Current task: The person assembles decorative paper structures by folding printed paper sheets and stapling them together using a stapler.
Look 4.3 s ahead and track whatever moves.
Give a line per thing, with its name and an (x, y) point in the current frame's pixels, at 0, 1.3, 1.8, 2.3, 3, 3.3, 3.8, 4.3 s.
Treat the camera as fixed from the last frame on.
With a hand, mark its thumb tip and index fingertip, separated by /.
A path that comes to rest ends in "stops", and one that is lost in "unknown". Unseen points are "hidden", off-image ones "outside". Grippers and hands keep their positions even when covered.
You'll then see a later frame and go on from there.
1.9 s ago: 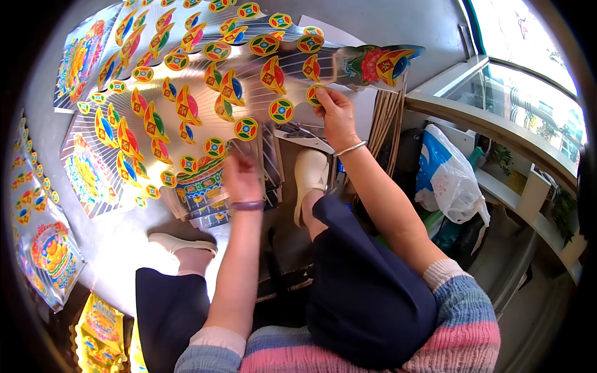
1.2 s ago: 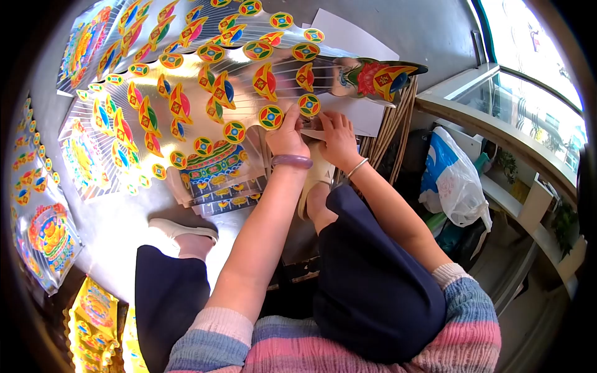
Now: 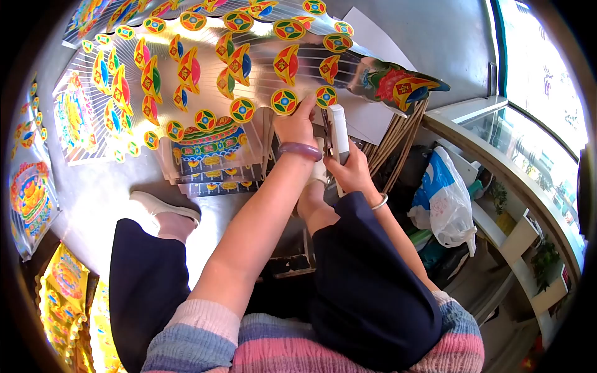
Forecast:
silver printed paper tower, partly assembled: (219, 82) (210, 78) (202, 83) (205, 86) stops
white plier stapler: (337, 135) (336, 122) (335, 117) (335, 117) (335, 117) (335, 117) (335, 117) (335, 125)
left hand: (312, 95)/(303, 97) (286, 87)/(278, 90) (276, 96)/(266, 97) (315, 98)/(309, 97) (312, 101)/(305, 101) stops
right hand: (328, 159)/(334, 146) (334, 137)/(345, 121) (351, 90)/(345, 92) (339, 99)/(340, 99) (355, 111)/(353, 110) (353, 111)/(353, 110) (353, 111)/(352, 110) (333, 137)/(345, 115)

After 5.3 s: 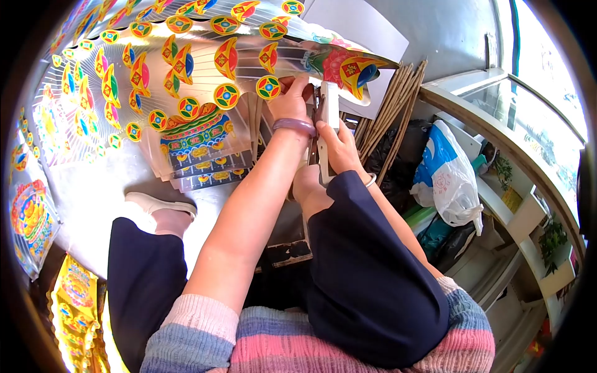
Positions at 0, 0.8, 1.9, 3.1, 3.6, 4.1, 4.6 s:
silver printed paper tower, partly assembled: (182, 75) (176, 77) (134, 83) (195, 27) (208, 37) (227, 42) (231, 45)
white plier stapler: (327, 121) (331, 116) hidden (381, 103) stops
left hand: (304, 76)/(296, 78) (301, 78)/(294, 81) (292, 104)/(293, 102) (258, 46)/(268, 43) (256, 75)/(260, 74) (350, 77)/(344, 74) (354, 79)/(347, 77)
right hand: (320, 124)/(318, 125) (323, 127)/(324, 117) outside/(245, 1) (303, 66)/(290, 44) (377, 79)/(373, 78) (373, 89)/(371, 88) (371, 91)/(369, 89)

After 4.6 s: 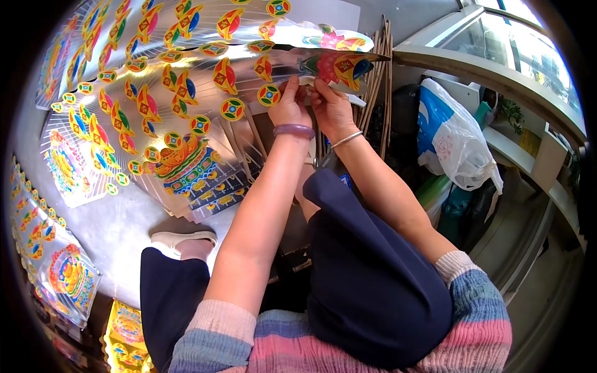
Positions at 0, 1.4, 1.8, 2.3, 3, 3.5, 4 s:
silver printed paper tower, partly assembled: (177, 98) (180, 98) (180, 96) (137, 95) (103, 83) (136, 97) (136, 97)
white plier stapler: (345, 96) (323, 120) (313, 119) (328, 99) (376, 5) (321, 53) (310, 65)
silver printed paper tower, assembled: (47, 242) (47, 242) (47, 242) (47, 242) (47, 242) (47, 242) (44, 258)
left hand: (294, 79)/(289, 79) (292, 80)/(289, 83) (291, 79)/(287, 83) (249, 105)/(253, 89) (103, 195)/(102, 190) (284, 197)/(289, 187) (51, 287)/(45, 287)
right hand: (319, 83)/(317, 81) (325, 119)/(320, 129) (312, 112)/(310, 117) (334, 89)/(324, 91) outside (318, 55)/(339, 54) (373, 50)/(380, 38)

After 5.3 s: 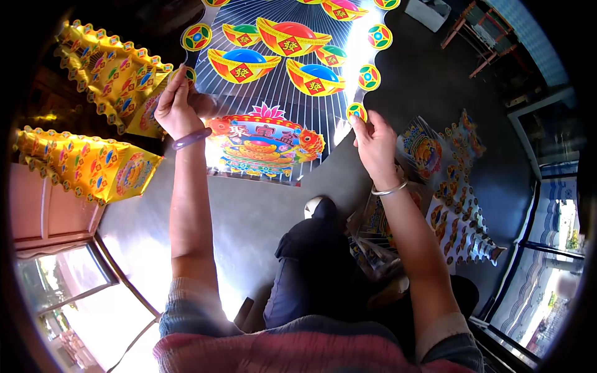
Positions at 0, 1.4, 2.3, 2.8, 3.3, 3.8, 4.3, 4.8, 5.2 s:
silver printed paper tower, partly assembled: (452, 228) (452, 228) (452, 228) (449, 230) (445, 231) (442, 232) (434, 233) (442, 222) (453, 218)
silver printed paper tower, assembled: (280, 65) (259, 130) (237, 119) (167, 130) (146, 148) (176, 153) stops
left hand: (184, 80)/(181, 70) (253, 188)/(245, 184) (293, 215)/(278, 207) (215, 200)/(211, 196) (174, 201)/(173, 197) (309, 173)/(309, 170) (422, 247)/(417, 244) (402, 243)/(401, 249) (408, 239)/(404, 226)
right hand: (352, 122)/(358, 118) (319, 189)/(317, 188) (327, 110)/(328, 94) (252, 129)/(254, 111) (325, 177)/(325, 158) (464, 252)/(466, 246) (426, 261)/(422, 261) (450, 252)/(450, 249) (454, 255)/(456, 252)

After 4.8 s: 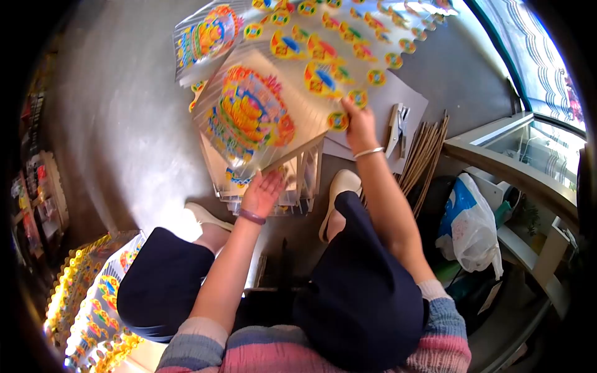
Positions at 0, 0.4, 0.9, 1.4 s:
silver printed paper tower, partly assembled: (308, 70) (311, 52) (319, 65) (320, 68)
left hand: (257, 172)/(271, 172) (250, 166)/(233, 157) (251, 161)/(241, 160) (302, 169)/(298, 142)
right hand: (345, 99)/(346, 94) (351, 101)/(353, 91) (325, 133)/(322, 132) (326, 131)/(323, 131)

